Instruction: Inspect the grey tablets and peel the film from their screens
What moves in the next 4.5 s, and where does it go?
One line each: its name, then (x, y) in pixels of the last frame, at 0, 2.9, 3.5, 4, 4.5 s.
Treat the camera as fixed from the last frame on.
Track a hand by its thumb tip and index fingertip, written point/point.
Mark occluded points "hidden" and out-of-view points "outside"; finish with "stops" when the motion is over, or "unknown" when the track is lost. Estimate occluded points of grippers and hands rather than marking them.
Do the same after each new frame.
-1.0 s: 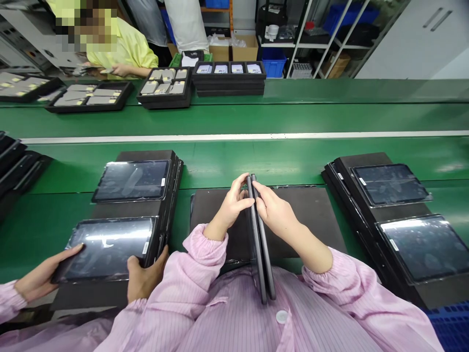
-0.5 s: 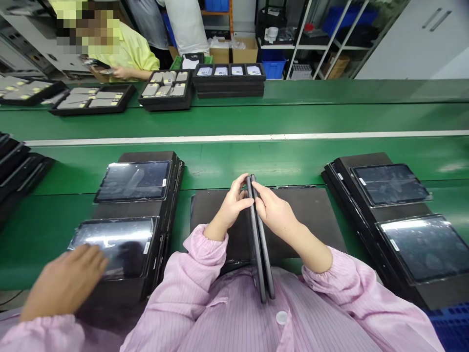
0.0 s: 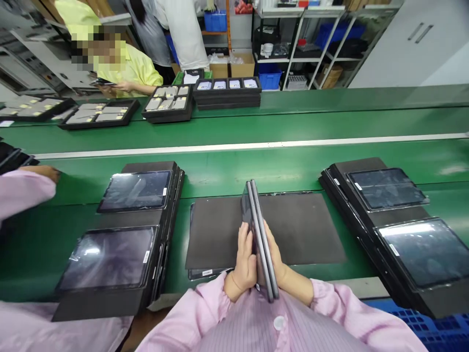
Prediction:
grey tablet with clear film: (258, 242) (323, 229) (332, 228) (336, 223) (339, 219)
grey tablet with clear film: (266, 240) (339, 222) (354, 219) (357, 217) (356, 213)
left hand: (254, 260)/(250, 234) (310, 192)/(299, 180) (323, 186)/(313, 184) (334, 188)/(316, 185) (324, 184)/(311, 180)

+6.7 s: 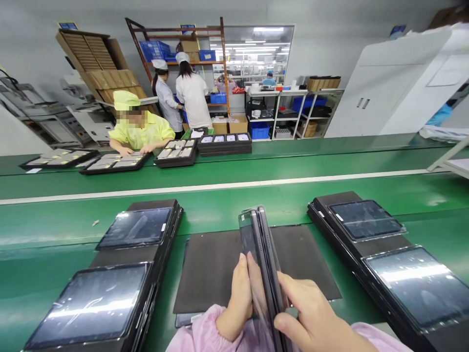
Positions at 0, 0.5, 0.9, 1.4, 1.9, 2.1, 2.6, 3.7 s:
grey tablet with clear film: (260, 279) (258, 281) (253, 286) hidden hidden hidden (213, 256) (264, 250)
grey tablet with clear film: (276, 274) (267, 278) (274, 295) (261, 260) (262, 253) (254, 257) (279, 265) (309, 254)
right hand: (277, 318)/(269, 300) (262, 256)/(255, 253) (273, 262)/(274, 255) (284, 228)/(291, 239) unknown

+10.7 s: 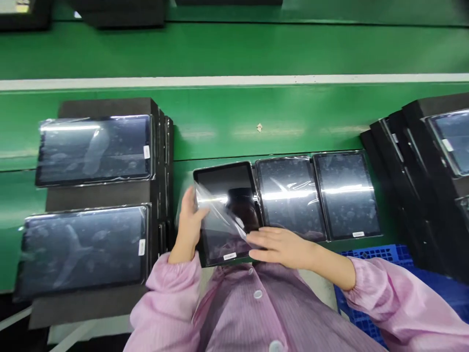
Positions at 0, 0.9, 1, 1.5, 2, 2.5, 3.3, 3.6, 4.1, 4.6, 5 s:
left hand: (208, 207)/(194, 188) (203, 195)/(188, 183) (221, 205)/(217, 193) (261, 219)/(251, 197) (267, 219)/(263, 217) (265, 195)/(267, 174) (316, 227)/(314, 209) (333, 225)/(330, 208) (324, 198)/(308, 181) (318, 186)/(316, 156) (306, 183)/(320, 177)
right hand: (264, 250)/(249, 254) (264, 288)/(257, 275) (269, 242)/(262, 238) (293, 182)/(292, 186) (329, 218)/(311, 219) (306, 181)/(296, 162) (365, 140)/(356, 135) (345, 150)/(341, 146) (374, 196)/(376, 200) (378, 200)/(369, 183) (389, 155)/(380, 149)

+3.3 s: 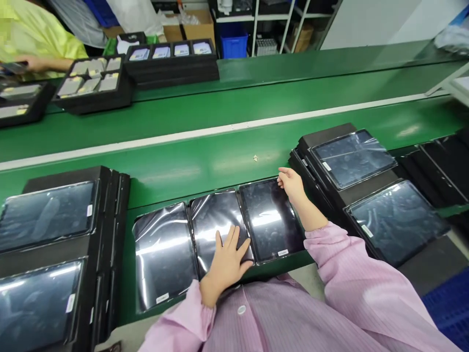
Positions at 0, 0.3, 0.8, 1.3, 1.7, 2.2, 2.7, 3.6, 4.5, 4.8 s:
grey tablet with clear film: (164, 255) (164, 255) (164, 255) (164, 255) (164, 255) (164, 255) (164, 255) (165, 258) (204, 233) (207, 252)
grey tablet with clear film: (221, 232) (221, 232) (221, 232) (221, 232) (221, 232) (221, 232) (221, 232) hidden hidden (211, 232)
grey tablet with clear film: (271, 219) (271, 219) (271, 219) (271, 219) (271, 219) (271, 219) (273, 223) hidden hidden (205, 224)
left hand: (247, 257)/(247, 239) (264, 253)/(262, 236) (248, 229)/(239, 215) (247, 218)/(240, 193) (235, 217)/(253, 208) (256, 271)/(268, 251) (215, 252)/(218, 233) (124, 262)/(129, 260) (182, 241)/(182, 231) (169, 272)/(163, 248)
right hand: (278, 174)/(275, 169) (271, 181)/(268, 179) (279, 223)/(280, 226) (298, 222)/(290, 208) (289, 185)/(284, 181) (285, 212)/(289, 214) (286, 215)/(286, 217) unknown

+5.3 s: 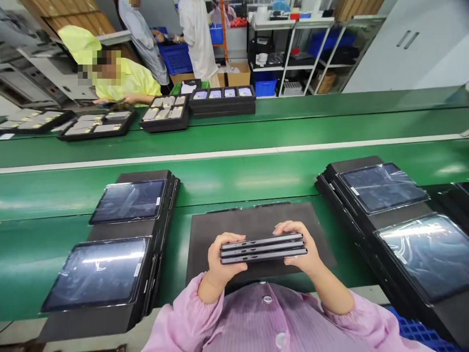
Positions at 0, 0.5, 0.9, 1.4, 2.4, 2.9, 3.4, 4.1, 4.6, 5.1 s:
grey tablet with clear film: (264, 255) (266, 262) (264, 262) (267, 249) (256, 252) (257, 248) (256, 249) (256, 249) (258, 253) (258, 249)
grey tablet with clear film: (262, 241) (264, 248) (262, 248) (266, 236) (267, 251) (267, 248) stops
left hand: (246, 270)/(237, 242) (246, 278)/(238, 243) (247, 274)/(238, 241) (242, 251)/(235, 235) (244, 204)/(245, 195) (247, 202)/(247, 195) (249, 206)/(246, 194) (250, 212)/(246, 193) stops
right hand: (286, 263)/(284, 230) (289, 268)/(286, 237) (288, 266)/(286, 236) (275, 247)/(274, 242) (251, 201)/(248, 195) (253, 200)/(251, 195) (254, 209)/(250, 195) (254, 213)/(250, 194) (250, 203)/(250, 196) (253, 210)/(251, 194)

